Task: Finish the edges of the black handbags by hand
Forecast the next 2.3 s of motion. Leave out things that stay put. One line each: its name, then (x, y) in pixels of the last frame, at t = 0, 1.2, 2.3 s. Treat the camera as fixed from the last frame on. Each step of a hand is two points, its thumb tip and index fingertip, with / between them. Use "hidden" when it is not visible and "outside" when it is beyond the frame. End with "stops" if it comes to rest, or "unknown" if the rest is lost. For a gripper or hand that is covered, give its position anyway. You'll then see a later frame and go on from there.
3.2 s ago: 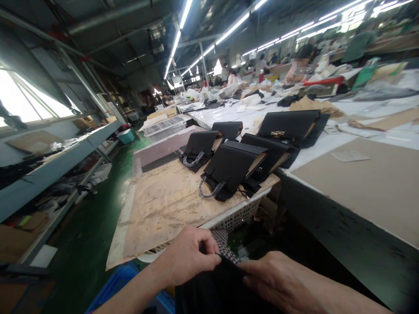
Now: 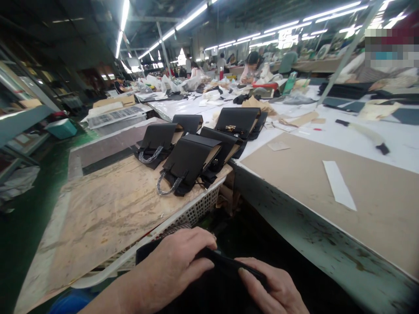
black handbag: (213, 286) (233, 287) (226, 286)
left hand: (207, 260)/(217, 251) (229, 260)/(230, 269) (231, 263)/(237, 271)
right hand: (240, 269)/(227, 266) (248, 277)/(241, 266) (242, 265)/(246, 271)

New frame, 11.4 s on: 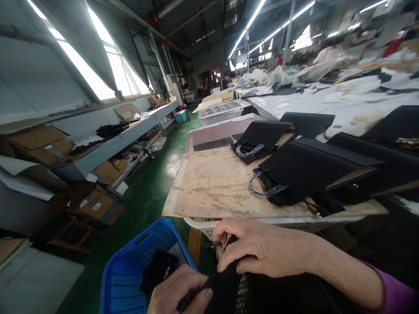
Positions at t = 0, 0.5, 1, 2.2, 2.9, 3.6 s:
black handbag: (265, 292) (263, 286) (264, 288) (263, 274) (269, 275) (272, 276)
right hand: (238, 269)/(223, 273) (232, 256)/(236, 256) (234, 249)/(239, 250) (246, 245)/(245, 249) (256, 240)/(260, 245) (258, 240)/(262, 245)

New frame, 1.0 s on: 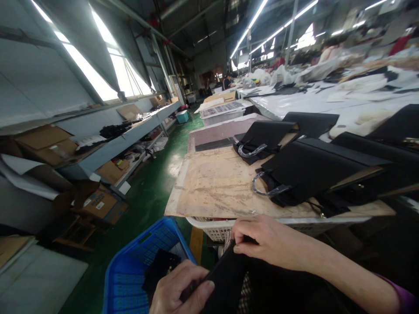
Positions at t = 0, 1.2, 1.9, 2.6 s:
black handbag: (268, 288) (267, 274) (273, 275) (276, 276)
right hand: (237, 248)/(242, 250) (250, 244)/(249, 249) (260, 239)/(263, 244) (262, 240)/(266, 245)

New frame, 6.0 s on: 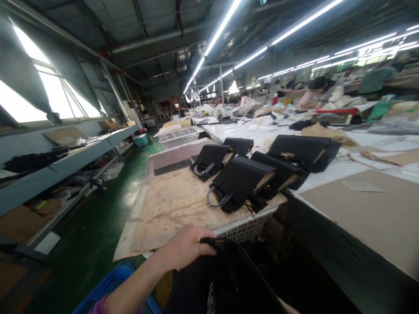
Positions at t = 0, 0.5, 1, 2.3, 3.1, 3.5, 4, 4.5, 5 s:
black handbag: (223, 279) (244, 290) (253, 287) (254, 284) (251, 298) (239, 299) (221, 276) (223, 276) (217, 281)
left hand: (215, 251)/(218, 252) (209, 270)/(221, 249) (242, 263)/(240, 258) (242, 253)/(239, 255) (242, 256)/(239, 260) (242, 255)/(238, 258) (220, 252)/(217, 253) (219, 247)/(217, 251) (216, 254)/(217, 244)

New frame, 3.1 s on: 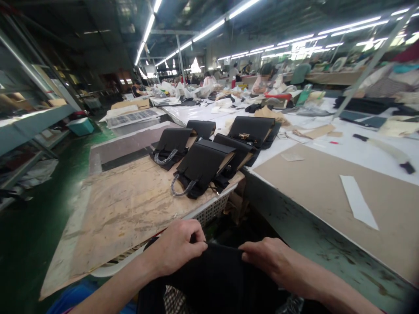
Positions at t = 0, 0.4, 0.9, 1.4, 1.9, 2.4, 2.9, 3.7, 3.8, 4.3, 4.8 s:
black handbag: (213, 281) (201, 287) (182, 270) (184, 269) (178, 278) (180, 265) (184, 265) (193, 265) (194, 264) (201, 265) (202, 271)
left hand: (203, 242)/(201, 247) (203, 241)/(199, 246) (180, 245)/(176, 248) (180, 240)/(177, 245) (175, 250)/(175, 239) (164, 245)/(165, 242) (166, 242)/(167, 246) (173, 235)/(175, 233) (175, 233)/(176, 233) (182, 231)/(184, 233) (180, 237)/(182, 239)
right hand: (244, 251)/(243, 263) (225, 254)/(218, 233) (207, 245)/(197, 241) (206, 247)/(193, 242) (191, 245)/(183, 242) (189, 235)/(181, 238) (188, 234)/(182, 239) (191, 241)/(188, 242) (192, 240)/(188, 240) (197, 239)/(195, 240) (198, 243)/(195, 242)

